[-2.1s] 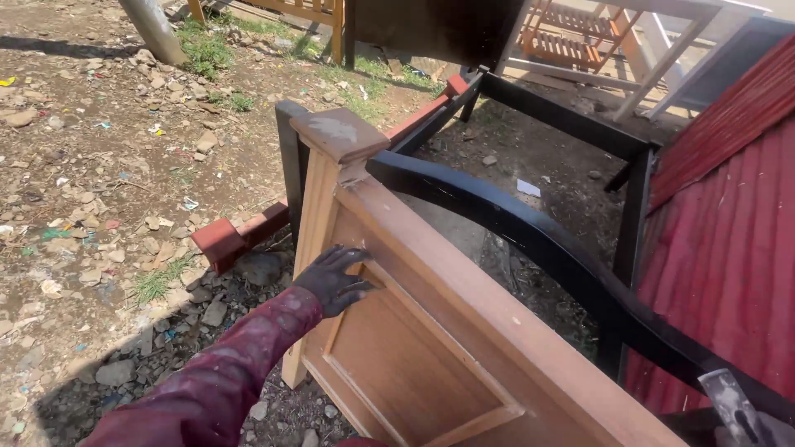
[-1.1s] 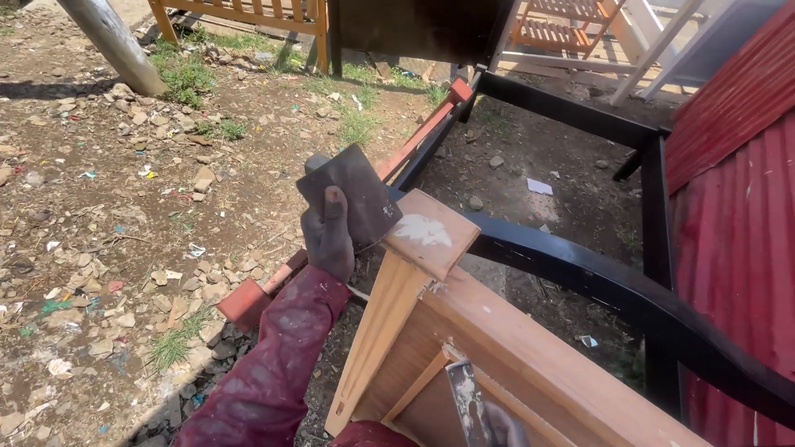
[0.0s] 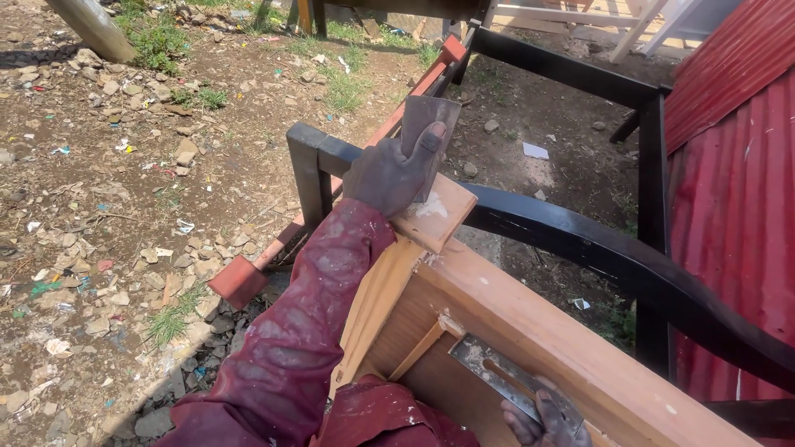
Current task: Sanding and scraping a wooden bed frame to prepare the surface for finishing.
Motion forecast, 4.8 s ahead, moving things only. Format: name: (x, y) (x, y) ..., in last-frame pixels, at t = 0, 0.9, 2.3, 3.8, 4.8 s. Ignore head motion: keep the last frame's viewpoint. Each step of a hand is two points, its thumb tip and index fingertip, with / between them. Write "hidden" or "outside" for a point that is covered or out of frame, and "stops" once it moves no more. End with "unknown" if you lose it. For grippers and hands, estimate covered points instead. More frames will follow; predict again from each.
folded brown sandpaper: (429, 134) (439, 144) (437, 148) (426, 142) (459, 155)
slotted metal scraper blade: (494, 375) (476, 361) (490, 365) (495, 381) (474, 374)
left hand: (439, 128)/(400, 179) (453, 163)/(402, 202) (450, 174)/(435, 188) (455, 166)/(408, 196) (473, 185)/(429, 195)
right hand: (541, 395)/(538, 387) (517, 374)/(517, 363) (524, 375)/(523, 368) (519, 425)/(524, 380) (486, 405)/(478, 374)

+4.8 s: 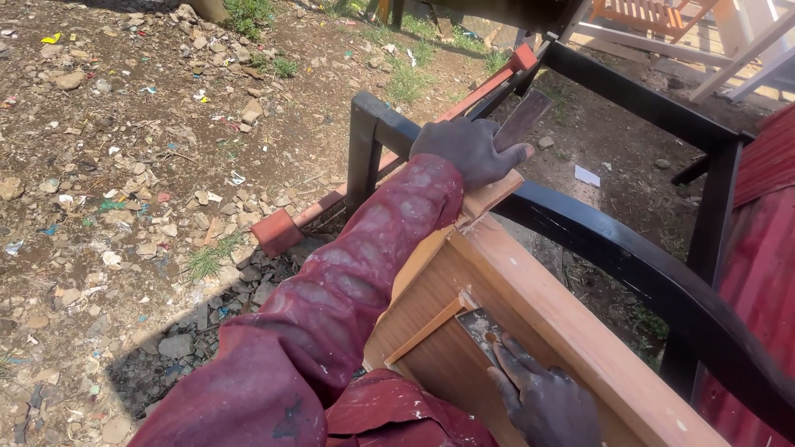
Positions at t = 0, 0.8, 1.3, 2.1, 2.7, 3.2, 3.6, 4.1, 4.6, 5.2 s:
slotted metal scraper blade: (488, 341) (491, 343) (495, 347) (482, 330) (473, 327) (482, 335) stops
left hand: (530, 148)/(482, 159) (533, 147)/(482, 149) (533, 147)/(479, 169) (528, 144)/(482, 152) (527, 146)/(481, 150) (529, 146)/(485, 156) (528, 147)/(482, 151) (530, 144)/(486, 145) stops
right hand: (494, 372)/(493, 342) (499, 374)/(496, 341) (501, 381)/(500, 351) (485, 366)/(485, 331) (478, 359)/(477, 326) (486, 368)/(485, 330) (487, 371)/(488, 335) (486, 371)/(490, 339) (485, 368)/(485, 329) (486, 370)/(487, 338)

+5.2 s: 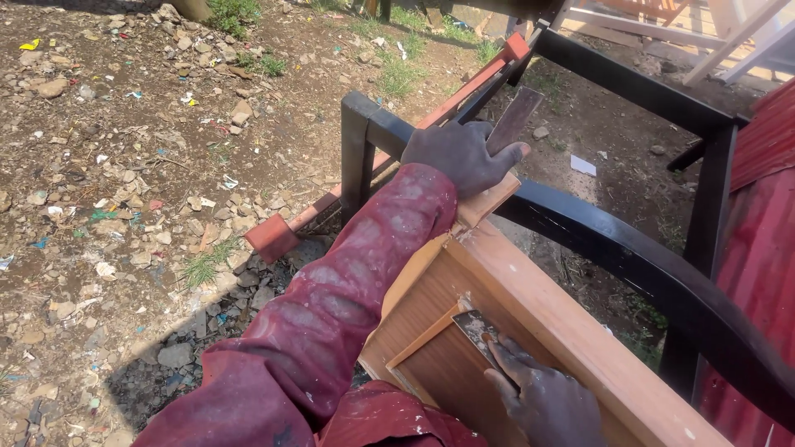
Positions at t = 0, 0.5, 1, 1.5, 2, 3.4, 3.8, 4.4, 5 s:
slotted metal scraper blade: (484, 341) (487, 344) (484, 343) (484, 343) (484, 341) (515, 380) (514, 337) (515, 333) (492, 313)
left hand: (527, 146)/(481, 144) (527, 146)/(483, 135) (525, 143)/(483, 146) (526, 145)/(482, 140) (525, 141)/(481, 140) (539, 136)/(477, 158) (533, 136)/(492, 135) (524, 138)/(520, 110) (524, 134)/(488, 143)
right hand: (489, 377)/(489, 344) (495, 377)/(495, 339) (491, 374)/(489, 336) (489, 375)/(487, 336) (487, 373)/(486, 332) (516, 424)/(525, 385) (527, 369)/(530, 345) (545, 390)/(527, 351) (523, 369)/(507, 333)

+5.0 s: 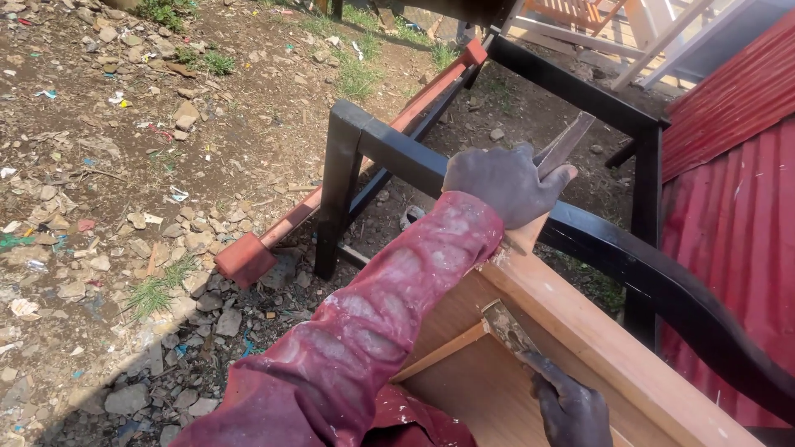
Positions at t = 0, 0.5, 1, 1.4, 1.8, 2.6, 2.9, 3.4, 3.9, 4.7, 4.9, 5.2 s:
slotted metal scraper blade: (513, 337) (516, 342) (523, 342) (528, 354) (510, 339) (518, 349) (521, 350) (518, 350) (510, 339) (512, 340) (533, 354) (531, 350)
right hand: (552, 392)/(531, 357) (543, 396)/(529, 364) (535, 390)/(524, 372) (533, 392)/(532, 379) (531, 389)/(518, 372) (528, 391)/(521, 381) (534, 399)/(521, 387) (529, 392)/(518, 383) (529, 388)/(516, 377) (537, 390)/(523, 380) (559, 397)/(540, 384) (564, 396)/(541, 382)

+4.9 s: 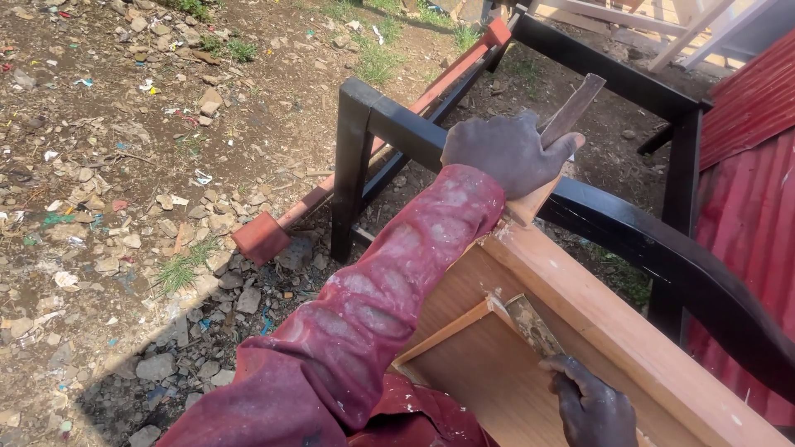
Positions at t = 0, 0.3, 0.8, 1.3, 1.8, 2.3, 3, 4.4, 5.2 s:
folded brown sandpaper: (571, 109) (573, 109) (581, 101) (479, 360) (435, 355) (599, 123) (601, 162) (600, 167) (600, 154)
slotted metal scraper blade: (537, 332) (535, 327) (498, 364) (526, 396) (512, 359) (516, 358) (518, 355) (511, 337) (517, 349)
left hand: (580, 136)/(525, 141) (581, 138)/(529, 137) (582, 136)/(545, 118) (475, 362)/(491, 328) (425, 367)/(447, 340) (570, 166)/(559, 134) (576, 174)/(554, 158) (569, 180)/(556, 153) (581, 170)/(554, 157)
right hand: (561, 375)/(542, 362) (566, 374)/(544, 359) (502, 391)/(498, 384) (514, 419)/(524, 418) (515, 385)/(523, 361) (535, 371)/(494, 382) (540, 370)/(498, 383) (531, 354)/(497, 377) (542, 364)/(502, 384)

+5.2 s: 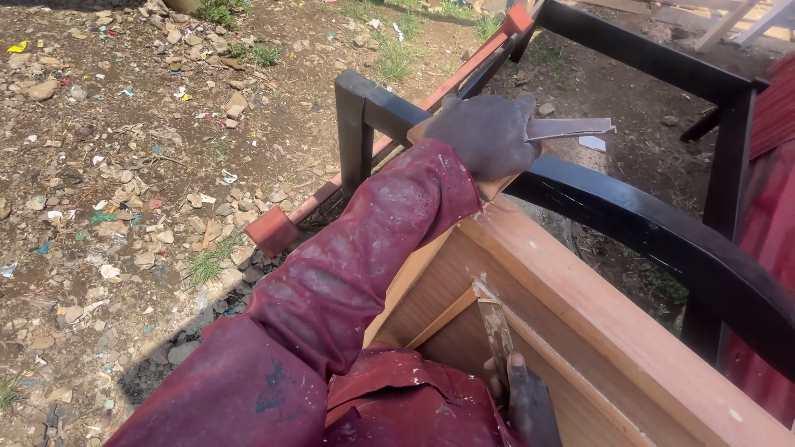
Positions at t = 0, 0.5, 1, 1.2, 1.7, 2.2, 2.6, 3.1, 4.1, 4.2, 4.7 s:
slotted metal scraper blade: (497, 338) (493, 333) (444, 308) (479, 337) (476, 337) (465, 335) (452, 325) (445, 319) stops
left hand: (547, 145)/(522, 134) (542, 150)/(525, 126) (550, 148)/(525, 127) (546, 140)/(528, 133) (545, 146)/(523, 133) (542, 155)/(524, 134) (539, 151)/(518, 126) (535, 150)/(517, 132) (534, 147)/(506, 140) stops
right hand: (520, 353)/(482, 374) (515, 346)/(474, 369) (464, 325)/(453, 360) (494, 357)/(467, 355) (489, 348)/(473, 354) (482, 345)/(461, 356) (466, 338)/(439, 350) (461, 333)/(433, 338) (457, 337)/(426, 348) (456, 335)/(426, 345) (455, 333)/(426, 340)

